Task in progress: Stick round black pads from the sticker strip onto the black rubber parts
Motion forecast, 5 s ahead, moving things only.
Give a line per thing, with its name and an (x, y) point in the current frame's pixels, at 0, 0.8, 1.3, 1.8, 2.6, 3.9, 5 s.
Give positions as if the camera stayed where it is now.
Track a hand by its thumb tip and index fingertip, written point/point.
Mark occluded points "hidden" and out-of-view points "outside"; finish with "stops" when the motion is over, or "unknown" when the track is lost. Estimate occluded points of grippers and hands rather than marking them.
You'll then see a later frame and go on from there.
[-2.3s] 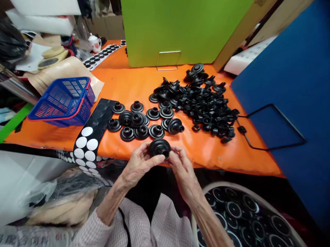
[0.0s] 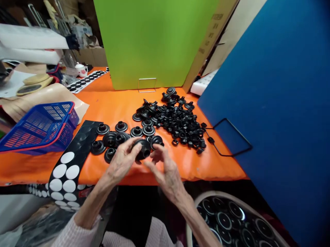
black rubber disc part: (142, 149) hidden hidden (137, 134) stops
black rubber disc part: (138, 117) (138, 117) (139, 114) (137, 111) (137, 172) (136, 175) (142, 156)
small black rubber cap: hidden hidden (174, 151) (175, 154) (147, 175) hidden hidden
left hand: (142, 143)/(143, 139) (130, 125)/(131, 123) (141, 117)/(139, 114) (133, 113)/(133, 111) (141, 173)/(140, 165) (140, 184)/(139, 171) (142, 148)/(145, 145)

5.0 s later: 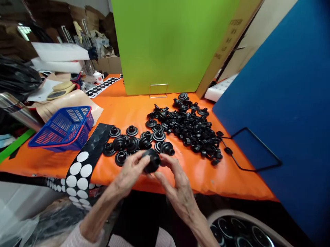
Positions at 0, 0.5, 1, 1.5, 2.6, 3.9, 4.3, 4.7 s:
black rubber disc part: (151, 161) (133, 131) stops
black rubber disc part: (151, 123) (151, 123) (152, 122) (144, 162) (150, 181) (145, 182) (144, 183) (147, 179)
small black rubber cap: hidden hidden (184, 158) (172, 163) hidden hidden hidden hidden
left hand: (152, 154)/(155, 151) (133, 126)/(134, 123) (153, 121)/(152, 118) (146, 148)/(146, 152) (154, 190)/(154, 176) (147, 190)/(147, 180) (145, 182)/(150, 177) (147, 173)/(153, 171)
right hand: (160, 168)/(161, 157) (169, 133)/(166, 130) (185, 154)/(184, 156) (175, 165)/(172, 161) (156, 189)/(157, 178) (149, 188)/(149, 181) (150, 192)/(145, 178) (151, 181)/(153, 175)

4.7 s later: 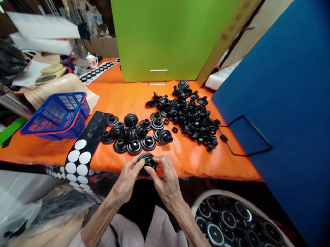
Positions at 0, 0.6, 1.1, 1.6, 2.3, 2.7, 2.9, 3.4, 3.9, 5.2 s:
black rubber disc part: (147, 163) (131, 116) hidden hidden hidden hidden hidden hidden hidden hidden
black rubber disc part: hidden (157, 115) (159, 112) (154, 92) (149, 162) (149, 162) (153, 163) (153, 168) (153, 168) hidden
small black rubber cap: (175, 130) (174, 126) (180, 144) (180, 146) (160, 165) hidden hidden hidden hidden hidden
left hand: (148, 156)/(153, 155) (132, 112)/(134, 111) (159, 116)/(161, 113) (149, 90)/(149, 91) (151, 161)/(151, 154) (156, 167)/(154, 156) (157, 171)/(156, 158) (149, 163)/(155, 163) (153, 164)/(157, 163) (122, 113)/(124, 111)
right hand: (151, 164)/(153, 159) (174, 129)/(170, 128) (181, 145)/(175, 146) (180, 146)/(178, 144) (157, 169)/(156, 160) (157, 172)/(158, 155) (158, 169)/(156, 161) (159, 169)/(157, 161) (151, 172)/(152, 166) (162, 117)/(161, 117)

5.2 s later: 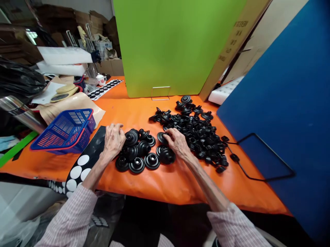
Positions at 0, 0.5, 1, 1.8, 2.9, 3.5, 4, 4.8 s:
black rubber disc part: (163, 137) (148, 178) (145, 187) (148, 189) (149, 190) (150, 195) (152, 193) (145, 138)
small black rubber cap: hidden (171, 139) (185, 172) (157, 196) hidden hidden hidden hidden
left hand: (124, 131)/(127, 128) (146, 170)/(151, 169) (148, 182)/(151, 183) (151, 191)/(154, 183) (152, 196)/(152, 185) (151, 192)/(157, 194) (153, 189)/(160, 189) (147, 135)/(148, 134)
right hand: (164, 134)/(163, 135) (172, 139)/(169, 140) (188, 169)/(189, 176) (155, 201)/(151, 186) (164, 191)/(156, 184) (148, 202)/(150, 191) (153, 197)/(157, 189) (163, 161)/(165, 153)

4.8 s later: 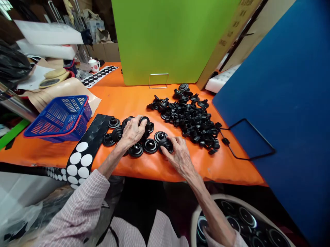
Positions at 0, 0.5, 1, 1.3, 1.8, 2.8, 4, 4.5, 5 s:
black rubber disc part: (160, 137) (165, 132) (177, 136) (177, 136) (185, 135) (137, 178) (138, 183) (143, 176) (150, 156)
black rubber disc part: (167, 145) (164, 154) (164, 154) (164, 154) (164, 154) (164, 154) (164, 154) (164, 154) hidden
left hand: (146, 119)/(147, 119) (145, 117)/(147, 119) (161, 146)/(162, 149) (175, 145)/(175, 141) (184, 143)/(180, 130) (153, 179)/(148, 161) (146, 170)/(151, 168) (149, 166)/(154, 164) (147, 148)/(153, 149)
right hand: (161, 145)/(164, 137) (165, 128)/(165, 131) (183, 131)/(185, 127) (189, 132)/(186, 129) (189, 156)/(181, 152) (154, 180)/(150, 168) (152, 182)/(150, 162) (148, 176)/(147, 165) (162, 153)/(162, 149)

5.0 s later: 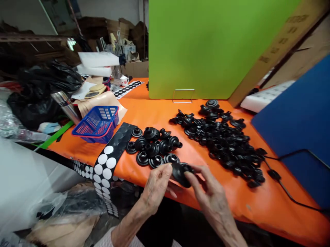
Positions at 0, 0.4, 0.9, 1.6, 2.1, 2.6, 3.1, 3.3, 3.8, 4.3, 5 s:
sticker strip of black pads: (113, 151) (113, 151) (113, 151) (113, 151) (113, 151) (113, 151) (113, 151) (113, 151) (116, 159) (117, 173) (117, 172)
round black pad: hidden hidden hidden hidden hidden hidden hidden hidden hidden (125, 167) (137, 168)
black rubber disc part: (181, 173) (178, 156) (176, 151) (170, 153) (172, 152) (172, 152) (176, 152) (174, 154) hidden hidden hidden
left hand: (171, 163)/(176, 165) (146, 147)/(135, 139) (150, 140)/(141, 134) (153, 142)/(145, 134) (154, 142)/(145, 134) (151, 142)/(143, 135) (106, 134)/(108, 128) (101, 141)/(100, 137) (110, 164)/(104, 162) (119, 175)/(116, 178) (113, 180)/(110, 179)
right hand: (186, 171)/(186, 168) (173, 156)/(182, 143) (169, 149)/(175, 141) (171, 149)/(174, 142) (171, 149)/(176, 141) (171, 149)/(174, 142) (171, 150)/(174, 142) (171, 150)/(175, 141) (167, 163)/(168, 156) (126, 181)/(124, 172) (141, 169)/(139, 172)

